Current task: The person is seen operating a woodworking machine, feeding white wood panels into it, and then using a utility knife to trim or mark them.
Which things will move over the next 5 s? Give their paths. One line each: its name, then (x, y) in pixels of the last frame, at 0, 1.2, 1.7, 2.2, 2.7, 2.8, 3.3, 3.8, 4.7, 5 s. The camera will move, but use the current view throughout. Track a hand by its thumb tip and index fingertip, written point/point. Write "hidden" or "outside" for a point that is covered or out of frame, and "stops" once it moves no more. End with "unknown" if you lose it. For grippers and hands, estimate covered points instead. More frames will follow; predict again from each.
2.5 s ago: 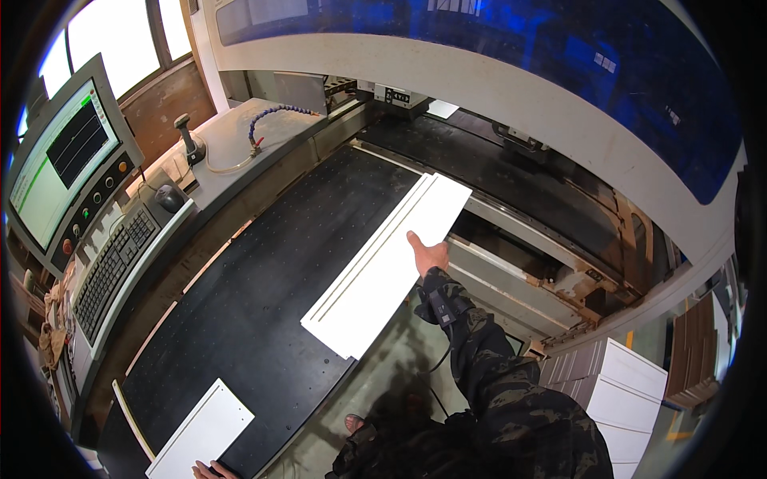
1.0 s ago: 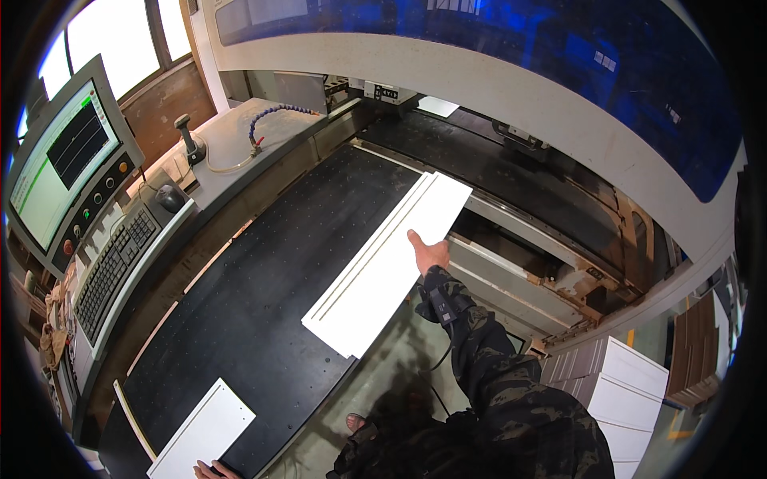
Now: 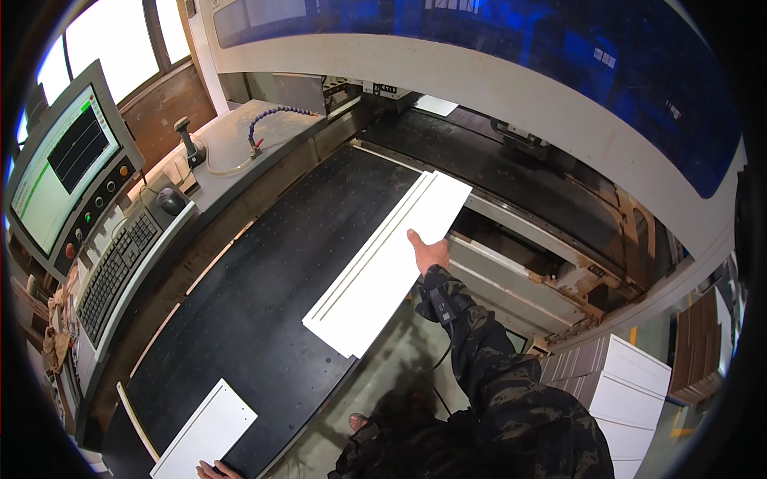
white grooved panel with drilled holes: hidden (376, 124) (376, 124) (285, 188) (246, 223) (226, 246) (217, 427) (219, 396) stops
white grooved panel: (388, 263) (388, 263) (388, 263) (388, 263) (388, 263) (388, 263) (391, 269) (391, 260) (316, 180) (308, 174)
left hand: (219, 460)/(205, 461) (226, 386)/(210, 358) (267, 284)/(248, 255) (280, 231)/(257, 215) (222, 295)/(197, 260) (203, 329)/(175, 285) outside/(177, 471) (232, 359)/(232, 341) (333, 231)/(317, 221) (334, 232)/(319, 221)
right hand: (410, 233)/(437, 244) (412, 232)/(435, 241) (415, 232)/(436, 234) (415, 233)/(437, 231) (417, 233)/(433, 229) (416, 232)/(430, 227) (423, 239)/(429, 243) (434, 222)/(435, 228) (330, 174)/(333, 180) (314, 184)/(324, 187)

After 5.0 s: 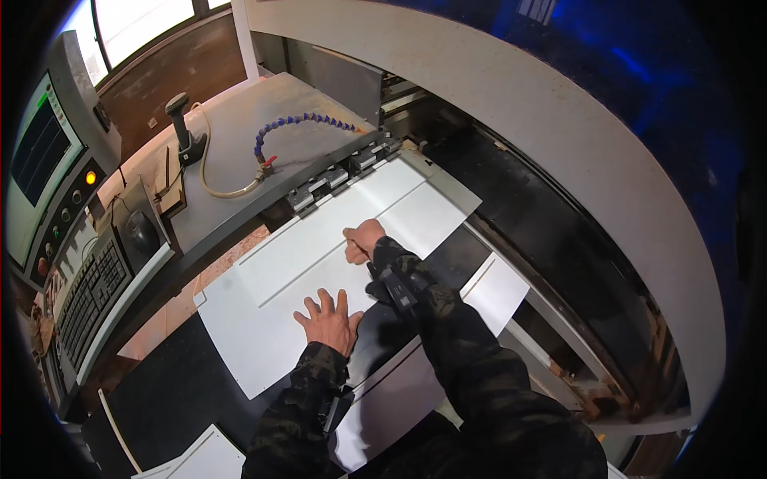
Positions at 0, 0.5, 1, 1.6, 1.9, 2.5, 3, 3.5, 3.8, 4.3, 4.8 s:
white grooved panel with drilled holes: (206, 459) (206, 459) (206, 459) (206, 459) (206, 459) (191, 476) (183, 474) stops
white grooved panel: (336, 231) (338, 223) (344, 224) (319, 245) (328, 396) stops
left hand: (358, 316)/(340, 295) (359, 317)/(340, 294) (368, 310)/(349, 287) outside unknown
right hand: (343, 231)/(355, 241) (362, 216)/(369, 225) (375, 216)/(384, 226) (324, 256)/(334, 267) (266, 454)/(261, 434) outside/(231, 454) outside/(218, 473) unknown

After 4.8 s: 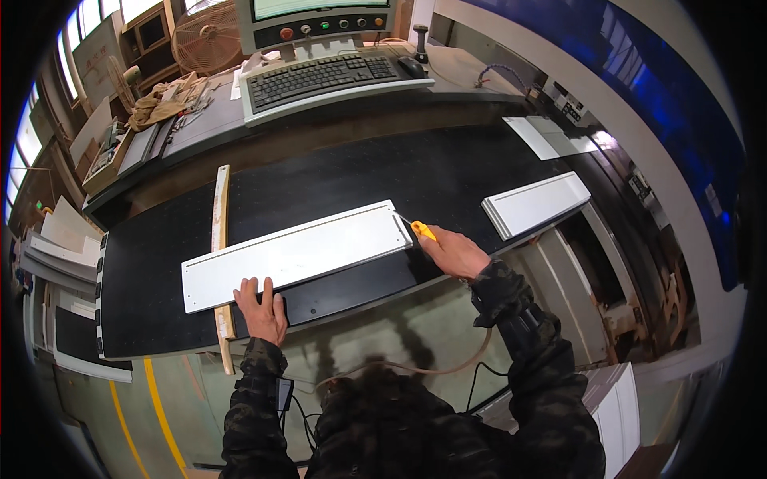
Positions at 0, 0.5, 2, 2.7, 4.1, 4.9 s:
yellow air blow gun: (422, 230) (422, 270) (221, 329) hidden hidden hidden
left hand: (276, 298)/(268, 280) (275, 299)/(267, 282) (288, 380)/(291, 364) (404, 410)/(409, 406) outside outside
right hand: (424, 236)/(428, 233) (420, 284)/(424, 277) (231, 338)/(236, 333) outside outside outside

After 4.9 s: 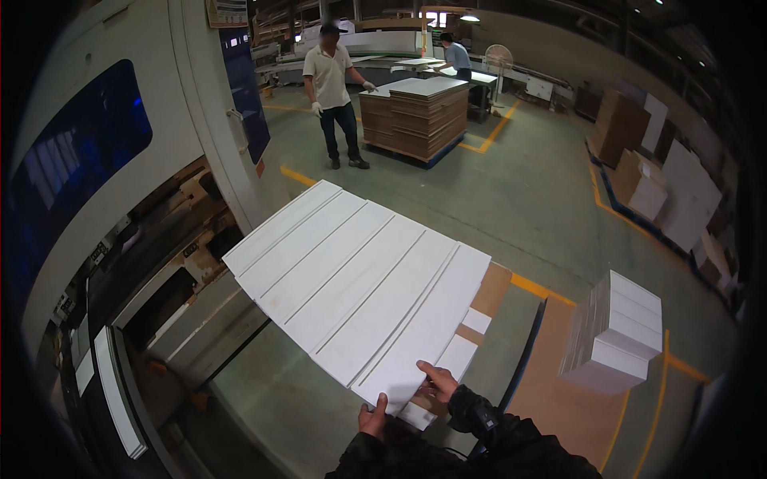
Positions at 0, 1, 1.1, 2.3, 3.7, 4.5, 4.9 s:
stack of white grooved panels: (429, 329) (424, 352) (427, 352) (444, 332) (432, 351) (189, 432) (106, 402)
left hand: (382, 395)/(375, 400) (357, 421)/(361, 415) (357, 420)/(360, 414) (358, 408)/(366, 412) (353, 421)/(361, 422) outside/(191, 474) outside
right hand: (421, 363)/(417, 374) (436, 354)/(424, 363) (447, 340)/(435, 349) (460, 305)/(464, 309) (468, 315)/(463, 318) (292, 377)/(301, 341) (136, 343)/(139, 344)

